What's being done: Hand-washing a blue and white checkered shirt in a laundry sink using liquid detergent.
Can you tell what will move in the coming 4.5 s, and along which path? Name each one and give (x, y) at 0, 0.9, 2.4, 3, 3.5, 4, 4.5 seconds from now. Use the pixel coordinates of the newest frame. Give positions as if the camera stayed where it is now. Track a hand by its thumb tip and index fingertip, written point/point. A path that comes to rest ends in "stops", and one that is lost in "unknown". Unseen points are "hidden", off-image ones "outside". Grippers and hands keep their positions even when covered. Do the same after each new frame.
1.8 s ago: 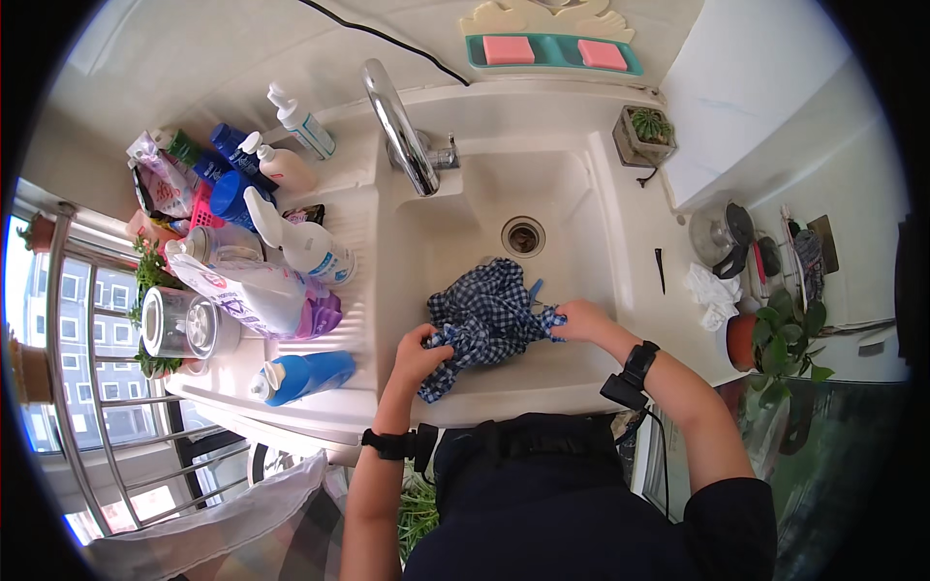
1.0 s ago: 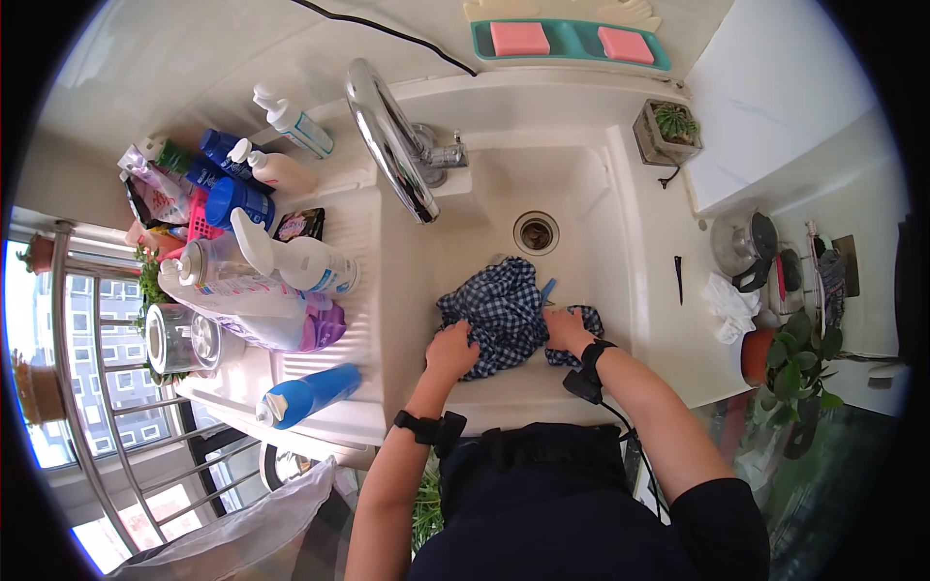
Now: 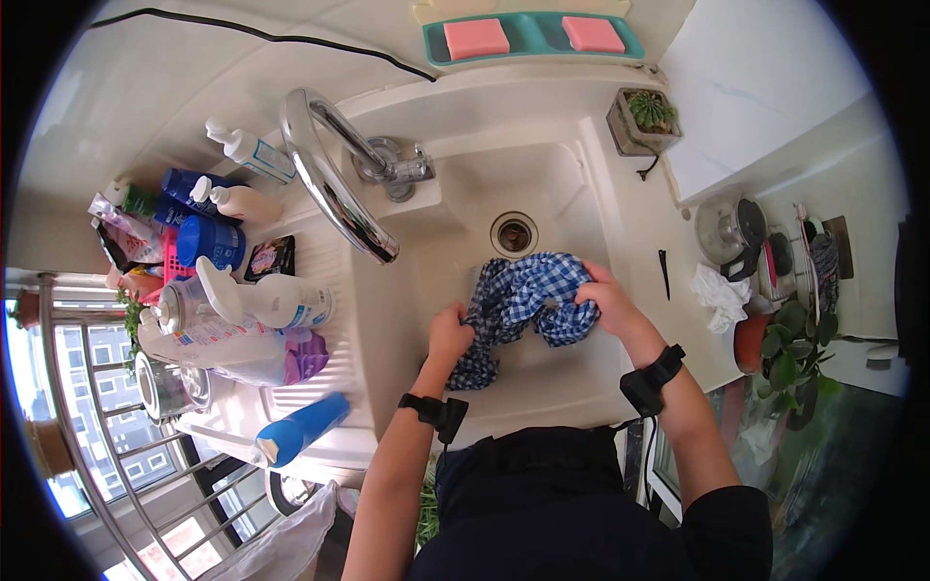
blue and white checkered shirt: (523, 298) (540, 294) (547, 297) stops
left hand: (464, 328)/(463, 318) (490, 310)/(465, 306) (491, 348)/(492, 347) (473, 339)/(469, 328) stops
right hand: (581, 299)/(555, 267) (651, 280)/(625, 239) (674, 259)/(662, 253) (666, 274)/(655, 256) stops

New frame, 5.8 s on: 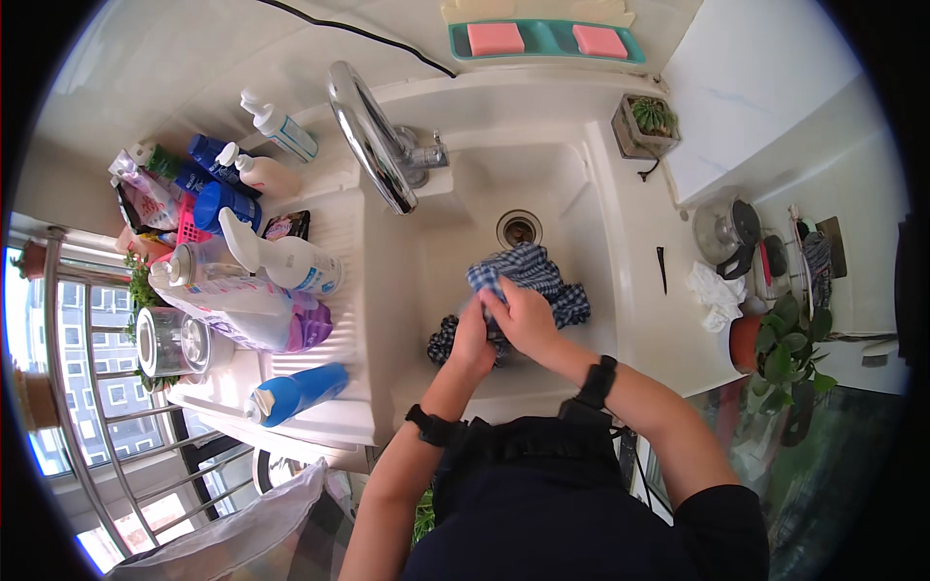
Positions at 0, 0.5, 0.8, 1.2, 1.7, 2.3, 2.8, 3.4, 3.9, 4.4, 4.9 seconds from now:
blue and white checkered shirt: (525, 279) (515, 288) (517, 288) (495, 294) (489, 309) (511, 299) (521, 299) (495, 315) (480, 326) (482, 298) (462, 296)
left hand: (474, 288)/(498, 285) (462, 284)/(484, 283) (452, 297)/(473, 289) (437, 296)/(462, 291) (427, 294)/(453, 280) (469, 343)/(454, 304) (450, 315)/(447, 310) (461, 286)/(483, 289) (441, 284)/(463, 286) (447, 289)/(460, 284) (411, 286)/(443, 271)
right hand: (478, 301)/(493, 298) (460, 317)/(484, 333) (458, 310)/(478, 325) (475, 316)/(498, 328) (497, 358)/(497, 291) (530, 268)/(514, 272) (562, 295)/(545, 273) (479, 303)/(481, 285) (468, 289)/(466, 293) (504, 252)/(498, 236) (500, 338)/(509, 298)

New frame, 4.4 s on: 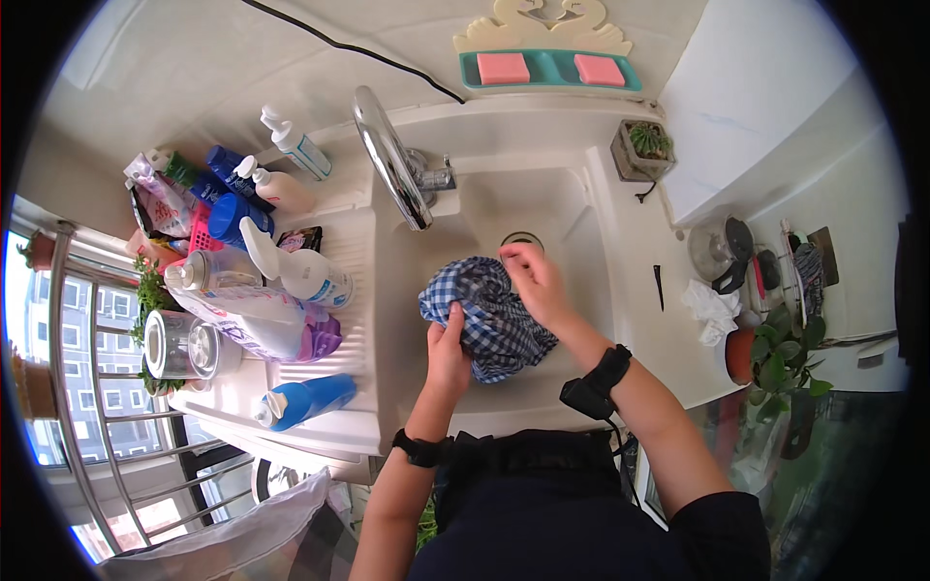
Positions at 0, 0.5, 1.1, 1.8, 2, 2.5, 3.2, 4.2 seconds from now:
blue and white checkered shirt: (487, 314) (467, 314) (478, 306) (480, 306) (479, 306) (476, 309) (484, 310) (464, 301)
left hand: (453, 305)/(466, 301) (420, 301)/(450, 287) (421, 317)/(410, 297) (433, 326)/(443, 318) (435, 324)/(450, 316) (427, 320)/(455, 302) (481, 339)/(489, 333) (463, 328)/(487, 325)
right hand: (508, 271)/(502, 256) (502, 356)/(511, 317) (574, 282)/(568, 289) (553, 300)/(554, 303) (552, 295)/(553, 314) (509, 330)/(511, 338) (525, 285)/(525, 291) (469, 322)/(484, 337)

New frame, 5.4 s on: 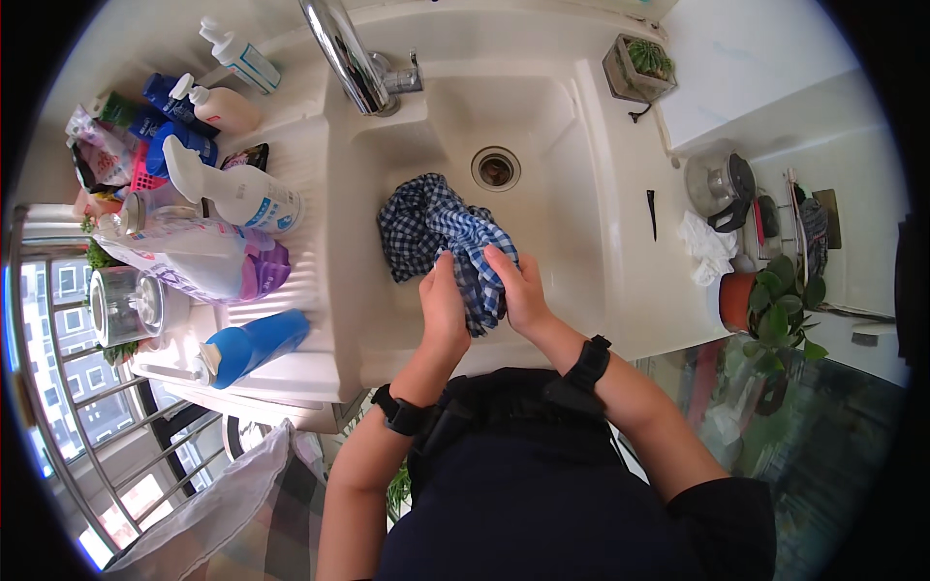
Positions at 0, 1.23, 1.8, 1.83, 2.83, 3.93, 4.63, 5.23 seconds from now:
left hand: (446, 253)/(468, 254) (449, 260)/(470, 259) (439, 264)/(460, 262) (439, 264)/(461, 263) (437, 262)/(458, 263) (455, 258)/(474, 262) (437, 259)/(459, 256) (430, 243)/(446, 249)
right hand: (491, 245)/(490, 277) (483, 254)/(484, 282) (471, 265)/(475, 286) (471, 265)/(475, 286) (473, 268)/(479, 286) (477, 276)/(491, 277) (466, 272)/(465, 275) (469, 261)/(469, 264)

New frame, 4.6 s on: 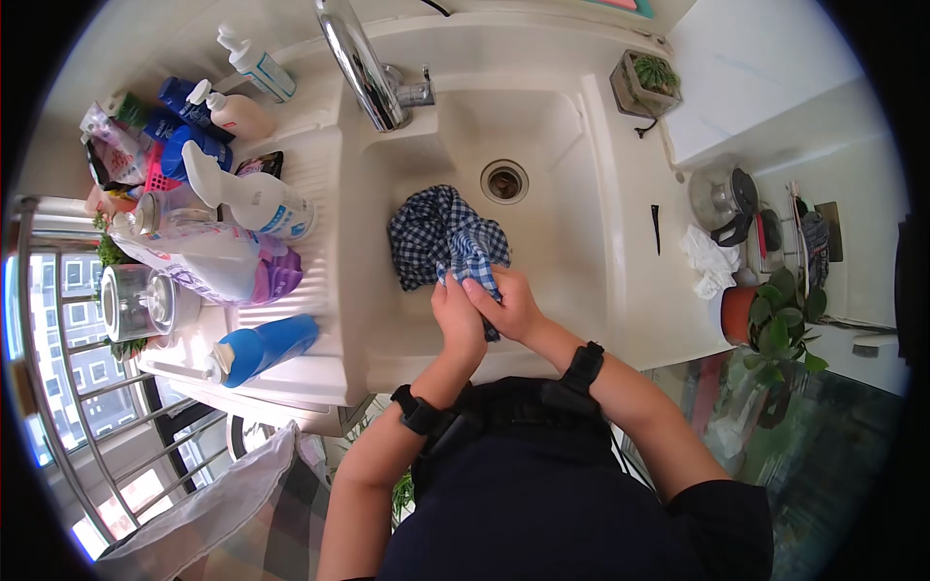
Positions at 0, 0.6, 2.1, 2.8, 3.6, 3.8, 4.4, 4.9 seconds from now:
left hand: (444, 270)/(466, 267) (438, 254)/(453, 261) (449, 259)/(466, 271) (466, 258)/(484, 267) (475, 259)/(495, 277) (475, 258)/(492, 284) (477, 265)/(494, 277) (477, 266)/(495, 277)
right hand: (472, 283)/(471, 286) (476, 272)/(475, 275) (490, 277)/(489, 284) (485, 268)/(482, 277) (504, 271)/(494, 289) stops

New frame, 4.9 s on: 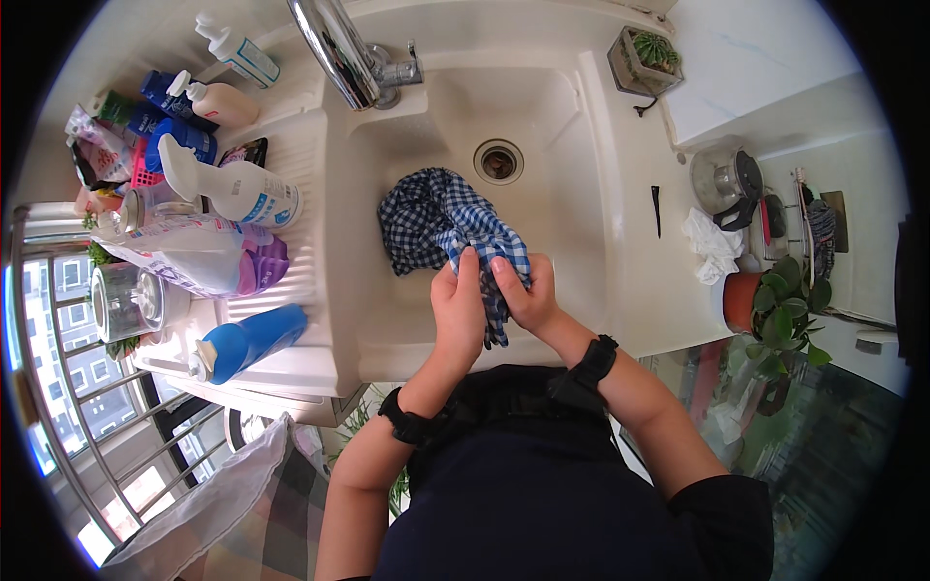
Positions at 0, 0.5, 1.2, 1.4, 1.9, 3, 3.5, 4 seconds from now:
left hand: (468, 250)/(487, 261) (464, 250)/(485, 262) (443, 247)/(468, 246) (417, 254)/(446, 244) (379, 247)/(401, 246) (397, 280)/(387, 255) (389, 286)/(393, 270) (382, 288)/(389, 276)
right hand: (493, 262)/(488, 275) (495, 264)/(492, 277) (462, 250)/(467, 269) (424, 296)/(439, 294) (490, 241)/(497, 232) (514, 254)/(505, 221) (479, 324)/(497, 319) outside

